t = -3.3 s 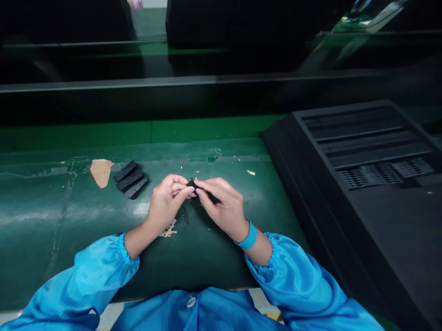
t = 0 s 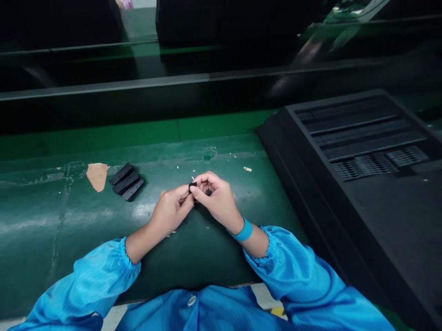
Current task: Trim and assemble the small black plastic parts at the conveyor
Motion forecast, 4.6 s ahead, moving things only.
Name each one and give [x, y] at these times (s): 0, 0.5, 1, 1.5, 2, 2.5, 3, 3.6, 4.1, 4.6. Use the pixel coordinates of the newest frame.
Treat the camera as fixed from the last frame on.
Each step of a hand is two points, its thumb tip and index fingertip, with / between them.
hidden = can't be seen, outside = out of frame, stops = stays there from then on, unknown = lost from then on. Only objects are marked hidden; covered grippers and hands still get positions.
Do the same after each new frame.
black plastic plate: [193, 189] [200, 201] [211, 244] [206, 250] stops
small black adhesive strip: [183, 220] [183, 220] [183, 220] [194, 202] [196, 192] [197, 192] [197, 189] [196, 190] [197, 190] [190, 177]
left hand: [194, 196]/[194, 204] [194, 198]/[190, 189] [166, 206]/[173, 204] [183, 211]/[183, 214] [196, 190]/[189, 194] [201, 196]/[197, 198] [196, 193]/[196, 195] [192, 194]/[193, 196] [193, 194]/[197, 195] [194, 183]/[188, 182]
right hand: [192, 189]/[193, 187] [197, 201]/[194, 199] [202, 253]/[199, 242] [196, 198]/[201, 202] [208, 193]/[192, 177] [201, 189]/[196, 192] [202, 187]/[197, 183] [200, 192]/[196, 193] [204, 188]/[198, 193] [212, 178]/[202, 174]

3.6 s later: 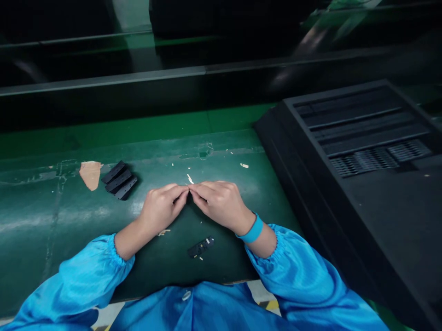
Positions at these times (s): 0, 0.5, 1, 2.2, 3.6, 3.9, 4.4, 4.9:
small black adhesive strip: [189, 188] [191, 188] [182, 175] [189, 189] [191, 186] [186, 183] [190, 186] [185, 192]
left hand: [186, 192]/[188, 194] [187, 192]/[192, 193] [187, 181]/[182, 180] [191, 189]/[193, 193] [188, 192]/[192, 190] [182, 186]/[186, 184] [177, 200]/[187, 198] [186, 204]/[191, 203]
right hand: [194, 190]/[190, 191] [198, 185]/[193, 191] [207, 175]/[197, 171] [195, 186]/[194, 192] [198, 185]/[191, 188] [213, 172]/[207, 174] [200, 183]/[195, 186] [190, 188]/[195, 198]

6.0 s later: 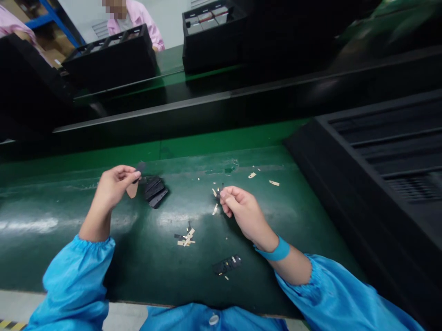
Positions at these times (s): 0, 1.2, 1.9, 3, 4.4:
black plastic plate: [139, 171] [216, 197] [216, 197] [214, 195] [212, 199]
left hand: [144, 174]/[138, 174] [221, 203]/[220, 194] [221, 204]/[219, 195] [219, 200]/[215, 195] [216, 198]/[212, 195]
right hand: [219, 192]/[223, 200] [221, 195]/[224, 199] [221, 195]/[224, 199] [218, 195]/[222, 195] [221, 202]/[214, 204]

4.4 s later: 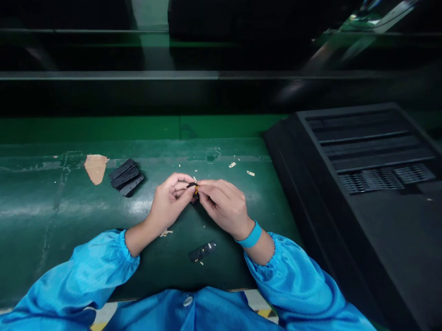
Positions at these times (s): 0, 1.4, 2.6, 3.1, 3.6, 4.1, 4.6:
black plastic plate: [194, 188] [196, 192] [197, 185] [195, 185] [193, 185] [191, 183] [190, 180]
left hand: [197, 188]/[193, 184] [192, 193]/[197, 185] [195, 182]/[189, 178] [193, 179]/[191, 181] [193, 180]/[189, 182] [196, 185]/[189, 177] [193, 181]/[186, 175]
right hand: [202, 192]/[195, 194] [203, 191]/[200, 193] [202, 187]/[204, 173] [200, 187]/[205, 184] [199, 190]/[203, 186] [205, 187]/[194, 183] [198, 186]/[196, 173]

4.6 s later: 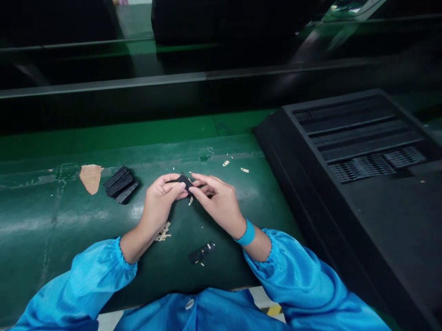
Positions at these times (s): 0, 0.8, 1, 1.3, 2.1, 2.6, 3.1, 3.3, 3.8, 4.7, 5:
black plastic plate: [184, 183] [190, 189] [190, 190] [191, 192] [192, 197] [192, 195] [190, 193] [184, 192] [187, 193] stops
left hand: [187, 184]/[181, 178] [189, 187]/[186, 185] [188, 188]/[183, 182] [190, 191]/[181, 188] [191, 194]/[186, 186] [190, 192]/[187, 184] [189, 192]/[193, 186] [185, 184]/[188, 182] [192, 186]/[193, 185] stops
right hand: [192, 188]/[190, 175] [195, 189]/[188, 181] [195, 190]/[188, 182] [194, 194]/[184, 186] [197, 188]/[193, 187] [197, 186]/[194, 190] [200, 188]/[199, 193] [201, 182]/[196, 178] [197, 190]/[195, 191] [200, 190]/[198, 194] [201, 193]/[198, 199]

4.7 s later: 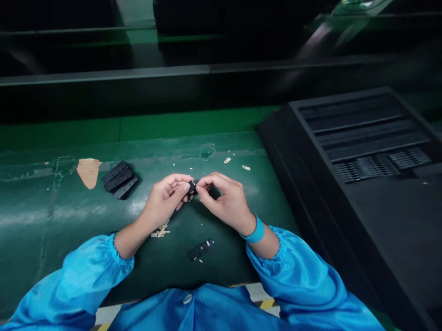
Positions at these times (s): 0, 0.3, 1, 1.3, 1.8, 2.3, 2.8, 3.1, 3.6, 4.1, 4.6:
right hand: [201, 187]/[198, 191] [201, 190]/[199, 196] [201, 188]/[200, 194] [201, 189]/[200, 193] [196, 189]/[197, 192] [198, 182]/[197, 188] [195, 185]/[198, 190] [200, 179]/[200, 184] [201, 187]/[183, 173] [203, 180]/[195, 176] [191, 187]/[191, 186]

